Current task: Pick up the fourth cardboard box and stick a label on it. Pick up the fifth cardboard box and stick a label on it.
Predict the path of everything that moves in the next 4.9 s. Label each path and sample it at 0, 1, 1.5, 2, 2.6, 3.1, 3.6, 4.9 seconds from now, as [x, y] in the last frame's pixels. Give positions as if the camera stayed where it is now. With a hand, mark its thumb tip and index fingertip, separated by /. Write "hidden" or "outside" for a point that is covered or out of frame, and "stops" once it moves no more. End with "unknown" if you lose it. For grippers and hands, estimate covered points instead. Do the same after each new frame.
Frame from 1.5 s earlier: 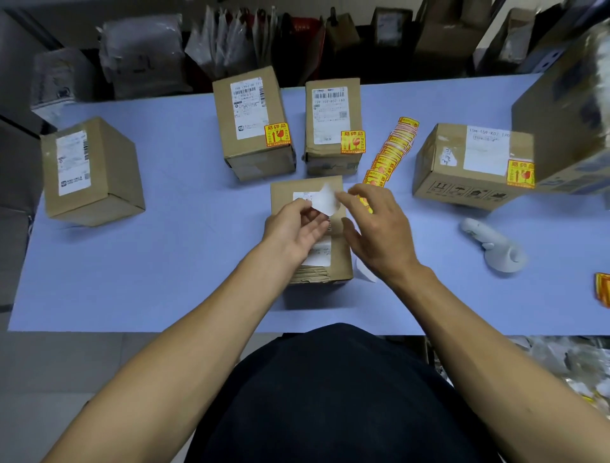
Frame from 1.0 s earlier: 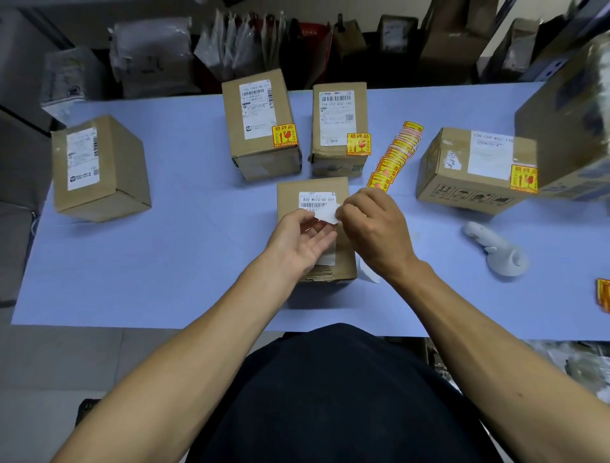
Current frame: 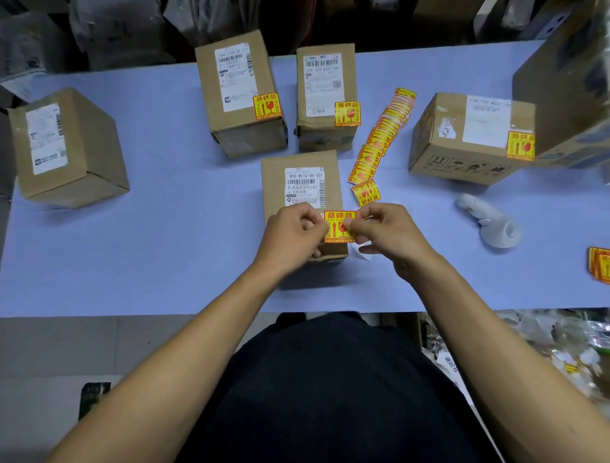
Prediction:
cardboard box with torn edge and shipping label: [303, 202] [303, 202] [303, 202] [303, 202] [297, 202] [275, 210] [131, 184] [135, 113]
yellow and red fragile sticker: [339, 226] [338, 243] [337, 243] [330, 244] [331, 246] [316, 252] [199, 215] [172, 134]
left hand: [323, 223]/[322, 228] [318, 240]/[319, 246] [323, 242]/[313, 246] [311, 229]/[298, 191] [291, 202]/[271, 189] [271, 208]/[267, 197] [137, 183]/[139, 177] [108, 103]/[108, 97]
right hand: [343, 220]/[351, 227] [344, 229]/[349, 233] [341, 232]/[351, 236] [332, 215]/[331, 216] [323, 193]/[336, 190] [307, 201]/[317, 192] [171, 169]/[180, 170] [147, 97]/[165, 87]

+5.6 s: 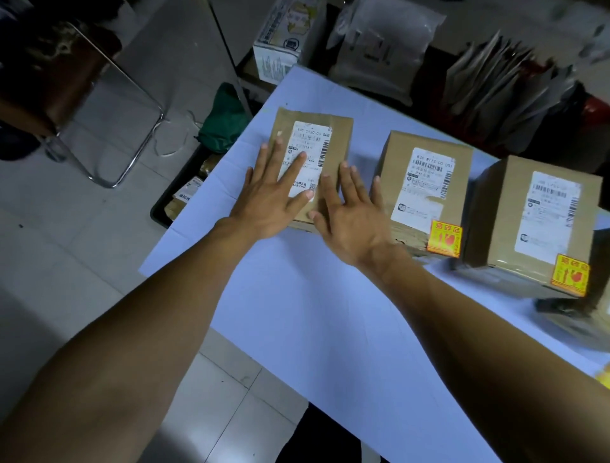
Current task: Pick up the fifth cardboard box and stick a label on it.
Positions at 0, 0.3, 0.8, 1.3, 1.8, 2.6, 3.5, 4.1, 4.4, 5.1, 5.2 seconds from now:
taped cardboard box with shipping label: [307, 167] [307, 167] [297, 189] [347, 245] [572, 428] outside stops
yellow and red fragile sticker: [602, 423] [602, 423] [602, 423] [602, 423] [602, 423] [604, 418] outside outside outside outside outside
left hand: [308, 192]/[298, 153] [297, 205]/[282, 164] [278, 177]/[280, 172] [320, 243]/[314, 220] [546, 410]/[537, 375] [586, 448]/[578, 378] outside outside outside outside outside
right hand: [314, 209]/[329, 174] [307, 220]/[321, 183] [321, 175]/[333, 179] [398, 230]/[378, 215] outside/[604, 391] outside/[608, 434] outside outside outside outside outside

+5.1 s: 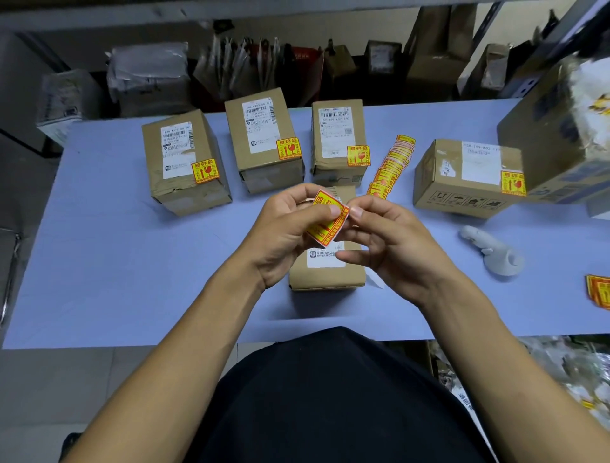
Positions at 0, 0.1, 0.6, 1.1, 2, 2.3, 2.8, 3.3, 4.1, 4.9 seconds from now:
yellow and red fragile sticker: [327, 220] [334, 211] [351, 181] [348, 182] hidden hidden [337, 217] [335, 215] [346, 218] [348, 230]
left hand: [338, 210]/[335, 202] [339, 204]/[328, 186] [340, 186]/[346, 172] [340, 185]/[346, 176] [340, 191]/[344, 185] [347, 201]/[356, 203] [319, 213]/[326, 215] [319, 215]/[322, 215] [340, 220]/[341, 223] [334, 224]/[330, 225]
right hand: [347, 210]/[345, 212] [351, 205]/[348, 208] [356, 180]/[349, 182] [356, 179]/[350, 185] [347, 181]/[344, 191] [351, 202]/[354, 209] [402, 241]/[400, 249] [362, 231]/[359, 205] [349, 224]/[352, 224] [351, 224]/[351, 222]

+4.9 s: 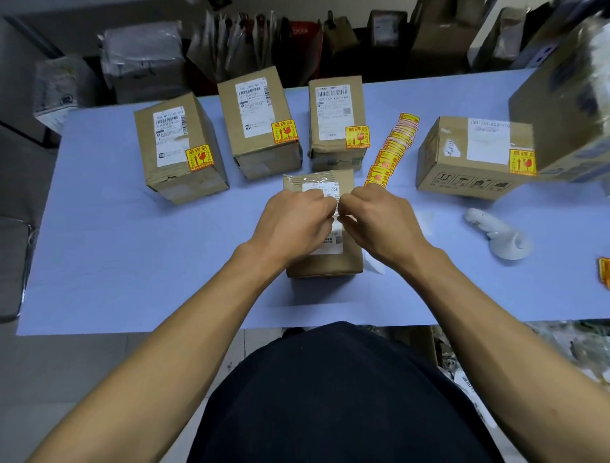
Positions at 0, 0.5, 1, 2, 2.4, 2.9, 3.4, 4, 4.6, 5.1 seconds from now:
taped cardboard box with shipping label: [323, 225] [323, 225] [323, 225] [323, 225] [323, 225] [323, 225] [315, 211] [158, 236] [13, 225] [30, 179]
yellow and red fragile sticker: [344, 216] [345, 225] [351, 252] [349, 259] [350, 259] [350, 258] [346, 259] [237, 276] [127, 250] [130, 205]
left hand: [328, 210]/[325, 211] [335, 226]/[333, 225] [336, 248]/[338, 254] [336, 253]/[331, 258] [335, 246]/[320, 241] [324, 246]/[311, 212] [307, 219]/[300, 212] [187, 245]/[188, 236] [67, 232]/[74, 229] [78, 186]/[88, 187]
right hand: [346, 209]/[347, 207] [348, 230]/[355, 233] [360, 251]/[363, 260] [359, 257]/[366, 269] [358, 255]/[376, 272] [337, 258]/[345, 245] [340, 212]/[349, 209] [223, 230]/[229, 230] [100, 213]/[122, 216] [105, 170]/[127, 176]

